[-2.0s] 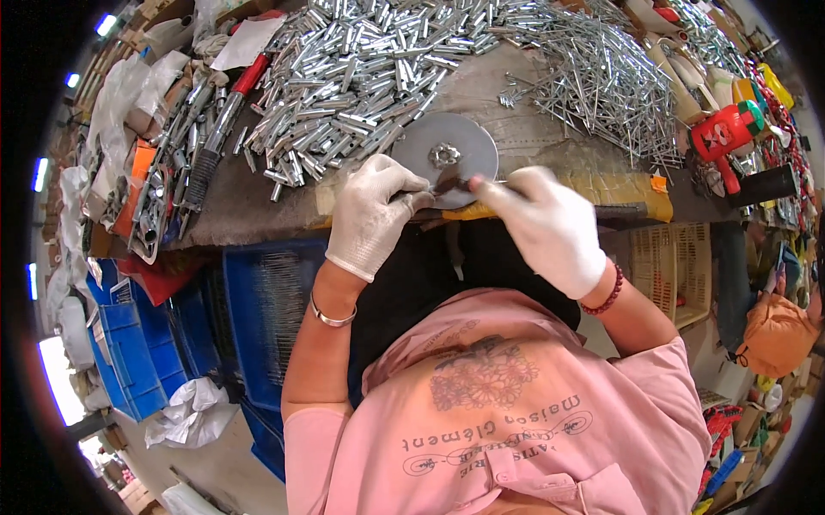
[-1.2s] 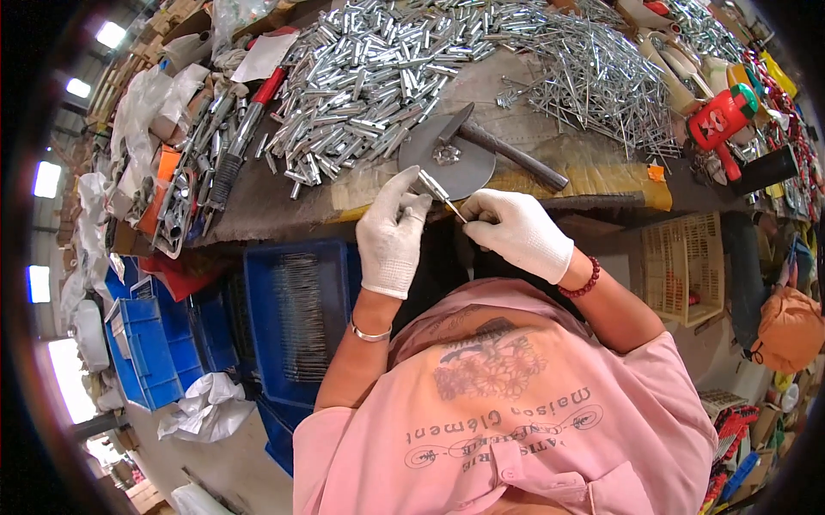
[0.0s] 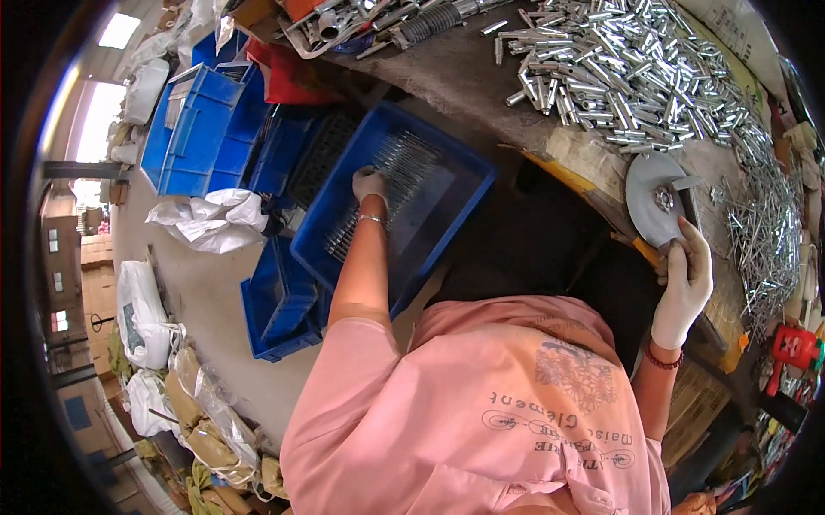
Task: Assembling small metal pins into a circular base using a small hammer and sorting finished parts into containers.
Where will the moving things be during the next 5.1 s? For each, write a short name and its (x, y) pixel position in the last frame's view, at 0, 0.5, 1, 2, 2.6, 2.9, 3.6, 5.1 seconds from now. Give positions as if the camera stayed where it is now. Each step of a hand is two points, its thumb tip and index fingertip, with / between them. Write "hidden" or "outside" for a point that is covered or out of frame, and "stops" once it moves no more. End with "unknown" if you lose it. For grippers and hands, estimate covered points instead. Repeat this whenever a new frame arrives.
left hand: (384, 168)/(373, 166) (377, 108)/(368, 101) (537, 108)/(523, 88) (513, 93)/(514, 59) (523, 94)/(531, 59) (545, 104)/(549, 73) (524, 103)/(535, 93) (492, 121)/(483, 93)
right hand: (678, 248)/(681, 221) (662, 251)/(664, 230) (649, 244)/(650, 228) (651, 245)/(641, 232) (662, 243)/(652, 228) (670, 247)/(664, 232) (652, 238)/(655, 225) (667, 253)/(667, 244)

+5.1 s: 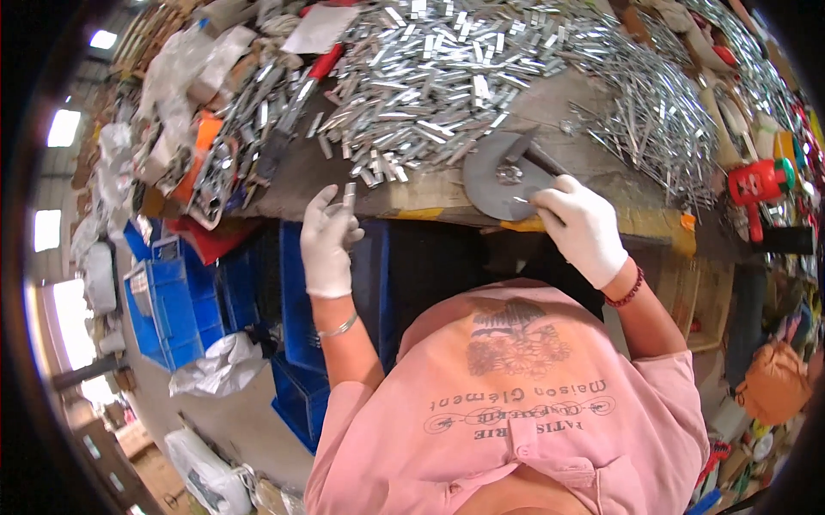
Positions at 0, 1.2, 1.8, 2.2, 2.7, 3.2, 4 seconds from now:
small hammer: (541, 157) (541, 157) (541, 157) (541, 157) (541, 157) (541, 157) (538, 192)
short metal socket: (348, 197) (489, 196) stops
thin metal rod: (522, 200) (506, 196) (530, 200) (531, 197) (505, 199) (508, 202) (515, 200)
left hand: (347, 206)/(334, 184) (483, 203)/(483, 194) (489, 208)/(488, 201) (487, 205)/(487, 199) (487, 207)/(487, 199) (489, 207)/(487, 200) (482, 210)/(483, 201)
right hand: (541, 208)/(536, 202) (525, 202)/(525, 200) (577, 140)/(576, 136) (568, 133)/(568, 129) (515, 197)/(513, 193) (519, 194)/(515, 176) (554, 221)/(539, 186)

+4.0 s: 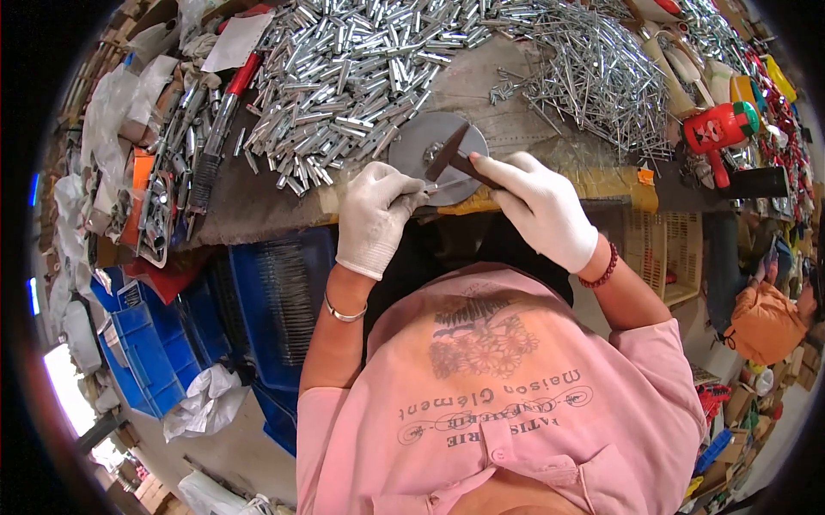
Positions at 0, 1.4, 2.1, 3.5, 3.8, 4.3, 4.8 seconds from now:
small hammer: (474, 170) (473, 142) stops
short metal socket: (429, 188) (298, 283) hidden hidden hidden hidden hidden
thin metal rod: (454, 183) (330, 286) hidden hidden hidden hidden hidden
thin metal rod: hidden hidden hidden hidden hidden (434, 183) (461, 179)
left hand: (420, 199)/(419, 189) (303, 285)/(295, 285) (268, 292)/(262, 299) (422, 185)/(429, 175) (413, 190)/(408, 182) (410, 191)/(409, 183) (417, 196)/(417, 185)
right hand: (498, 199)/(476, 164) (489, 179)/(471, 161) (479, 190)/(460, 178) (493, 164)/(486, 154) (464, 184)/(462, 180) (453, 185)/(453, 182) (508, 117)/(511, 110)

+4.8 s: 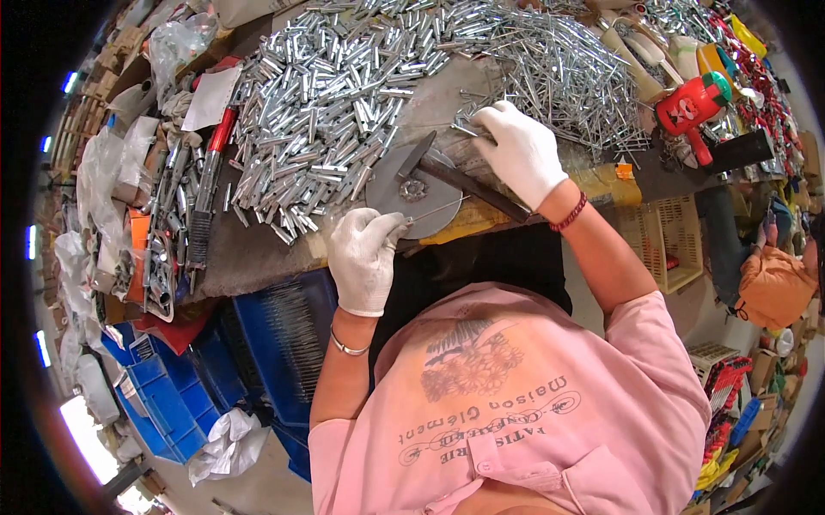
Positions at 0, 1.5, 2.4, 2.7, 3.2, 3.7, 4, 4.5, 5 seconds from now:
small hammer: (464, 183) (464, 183) (434, 179) (443, 178) stops
short metal socket: (406, 221) (409, 219) (407, 221) (409, 227) (402, 231) (310, 295) hidden hidden hidden
thin metal rod: (440, 207) (431, 210) (436, 210) (433, 238) (426, 259) (348, 305) hidden hidden hidden
left hand: (401, 230)/(398, 220) (404, 228)/(399, 219) (401, 233)/(399, 219) (394, 232)/(395, 216) (404, 246)/(377, 218) (323, 300)/(308, 293) (306, 327)/(298, 329) (270, 327)/(264, 332) (285, 246)/(278, 239)
right hand: (477, 138)/(479, 130) (441, 194)/(426, 169) (464, 205)/(441, 181) (447, 251)/(451, 241) (441, 278)/(432, 265) (462, 212)/(439, 190) (467, 202)/(450, 185) (460, 213)/(443, 201) (456, 241)/(444, 228)

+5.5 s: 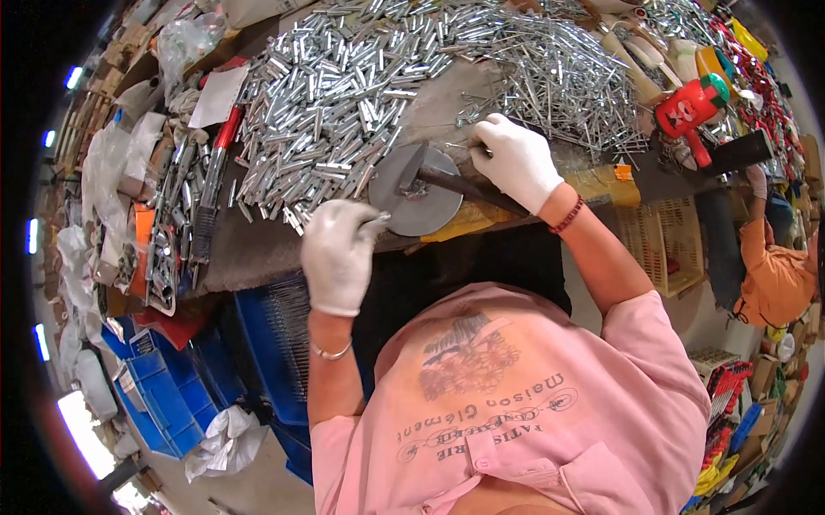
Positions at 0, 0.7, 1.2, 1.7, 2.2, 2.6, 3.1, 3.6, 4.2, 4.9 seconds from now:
small hammer: (462, 187) (462, 187) (462, 187) (462, 187) (462, 187) (462, 187) (462, 187) (455, 187) (439, 180) (439, 180)
short metal socket: (380, 219) (400, 218) (409, 220) (411, 220) (410, 219) (410, 216) (409, 215) (410, 214) (411, 221) (384, 231)
thin metal rod: hidden (421, 212) (433, 210) (446, 205) (445, 207) (423, 215) (432, 212) (442, 208) (437, 222) (413, 264)
left hand: (376, 224)/(370, 219) (400, 220)/(396, 213) (400, 226)/(400, 217) (407, 226)/(402, 218) (404, 227)/(400, 218) (404, 225)/(403, 216) (403, 227)/(402, 218) (403, 226)/(401, 216) (404, 229)/(401, 217) (397, 250)/(367, 221)
right hand: (478, 148)/(480, 142) (444, 209)/(446, 205) (443, 193)/(438, 185) (469, 137)/(468, 132) (467, 148)/(460, 144) (430, 206)/(426, 203) (432, 211)/(421, 196) (485, 215)/(455, 188) (461, 231)/(463, 216) (427, 282)/(418, 271)

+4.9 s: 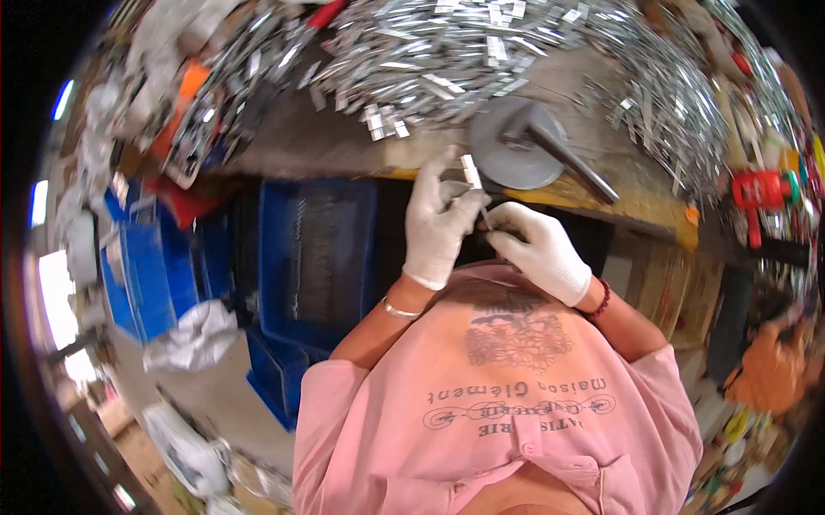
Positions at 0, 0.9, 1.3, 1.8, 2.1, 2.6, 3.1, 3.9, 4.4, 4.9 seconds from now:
short metal socket: hidden hidden hidden hidden (393, 121) (501, 157) (498, 169) (500, 175) hidden hidden
left hand: (478, 196)/(454, 155) (311, 235)/(296, 239) (280, 207)/(271, 210) (369, 128)/(342, 100) (406, 136)/(388, 107) (492, 164)/(493, 157) (490, 172)/(493, 163) (486, 177)/(494, 169) (496, 176)/(501, 175) (509, 169)/(507, 164)
right hand: (493, 240)/(486, 225) (565, 184)/(556, 161) (544, 191)/(537, 174) (574, 180)/(576, 170) (622, 129)/(621, 125) (565, 160)/(556, 147) (529, 178)/(531, 175) (528, 180)/(530, 178) (578, 118)/(571, 103) (557, 139)/(549, 130)

